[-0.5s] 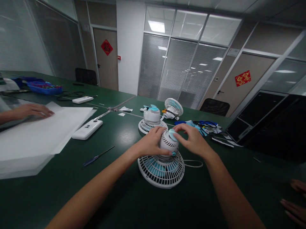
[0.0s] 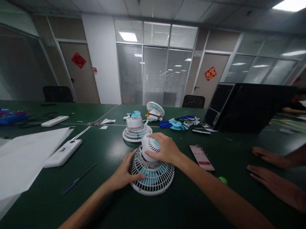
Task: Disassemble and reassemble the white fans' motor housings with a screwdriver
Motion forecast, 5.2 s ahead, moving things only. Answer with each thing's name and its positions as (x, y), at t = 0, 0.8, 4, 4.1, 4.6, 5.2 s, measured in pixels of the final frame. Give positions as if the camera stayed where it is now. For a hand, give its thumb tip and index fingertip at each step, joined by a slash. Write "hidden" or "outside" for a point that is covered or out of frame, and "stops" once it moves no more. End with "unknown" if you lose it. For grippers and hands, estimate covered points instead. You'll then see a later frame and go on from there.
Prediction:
white desk fan with blue blades: (152, 167) (267, 180) stops
light blue round cap: (155, 143) (268, 142) (294, 160) (294, 160) (298, 159) outside
right hand: (147, 152)/(148, 136) (248, 149)/(244, 138) (270, 160)/(305, 150) (264, 159)/(300, 149) (291, 157)/(287, 155) outside

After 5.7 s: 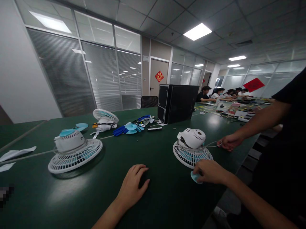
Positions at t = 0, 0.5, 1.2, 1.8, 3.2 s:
white desk fan with blue blades: (192, 149) (192, 149) (188, 151) (146, 166) (86, 206)
left hand: (147, 179)/(149, 170) (133, 187)/(136, 176) (131, 187)/(134, 177) (123, 190)/(124, 174) (79, 213)/(56, 192)
right hand: (195, 175)/(194, 171) (189, 140)/(197, 133) (185, 146)/(190, 131) (144, 158)/(146, 139) (68, 212)/(90, 160)

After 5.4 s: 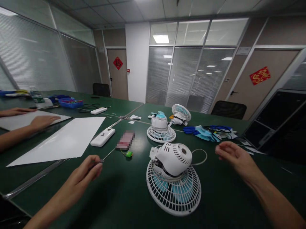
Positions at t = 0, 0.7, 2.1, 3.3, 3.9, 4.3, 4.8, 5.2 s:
screwdriver with translucent blue-purple handle: (102, 161) (160, 148) (156, 137) (187, 132) (186, 132) (185, 132) (180, 129) (179, 130)
left hand: (104, 163)/(101, 166) (161, 148)/(160, 148) (159, 136)/(158, 134) (160, 151)/(164, 146) stops

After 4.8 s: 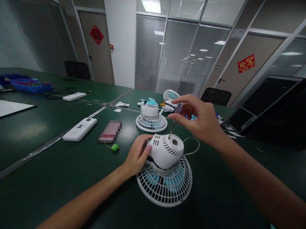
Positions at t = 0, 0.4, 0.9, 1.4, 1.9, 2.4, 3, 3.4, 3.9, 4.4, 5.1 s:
right hand: (167, 117)/(172, 106) (171, 113)/(168, 106) (175, 112)/(168, 102) (175, 109)/(175, 110) (177, 105)/(187, 119) (175, 109)/(173, 109) (175, 113)/(172, 112) (173, 111)/(178, 114) (173, 110)/(180, 112) (172, 111)/(178, 113) (175, 113)/(177, 116)

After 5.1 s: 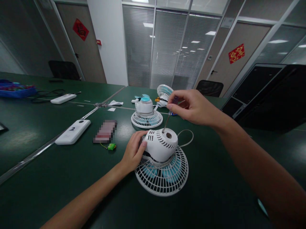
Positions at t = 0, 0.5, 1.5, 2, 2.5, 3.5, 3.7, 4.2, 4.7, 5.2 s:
light blue round cap: (262, 207) (262, 207) (262, 207) (262, 207) (262, 207) (262, 207) (262, 207) (262, 207) (277, 214) (232, 178)
screwdriver with translucent blue-purple handle: (170, 113) (169, 112) (171, 115) (173, 120) (170, 120) (179, 111) (200, 106) outside (292, 217) (249, 179)
left hand: (146, 141)/(150, 133) (146, 141)/(150, 133) (146, 141)/(150, 133) (145, 141)/(150, 134) (146, 140)/(149, 132) (164, 141)/(162, 140) stops
right hand: (166, 107)/(169, 109) (160, 108)/(171, 110) (167, 110)/(170, 112) (175, 121)/(170, 122) (166, 117)/(171, 121) (173, 104)/(179, 110) (206, 90)/(206, 101) outside (266, 208)/(268, 213) (230, 175)/(230, 178)

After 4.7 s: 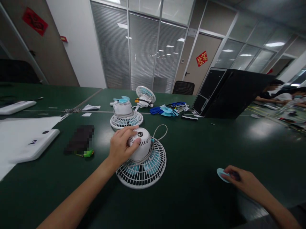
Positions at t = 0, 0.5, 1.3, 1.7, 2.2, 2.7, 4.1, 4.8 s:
light blue round cap: (224, 175) (193, 156) (139, 132) stops
screwdriver with translucent blue-purple handle: (234, 175) (206, 155) (147, 125) (148, 126) (147, 125) (146, 126) (146, 126) hidden
left hand: (138, 137)/(137, 136) (139, 138)/(138, 136) (143, 143)/(130, 128) (143, 143)/(131, 128) stops
right hand: (220, 174)/(223, 177) (194, 155)/(196, 157) (137, 134)/(140, 132) (138, 135)/(140, 133) (138, 134)/(143, 132) (135, 133)/(147, 132) (138, 135)/(141, 130) (134, 130)/(137, 125)

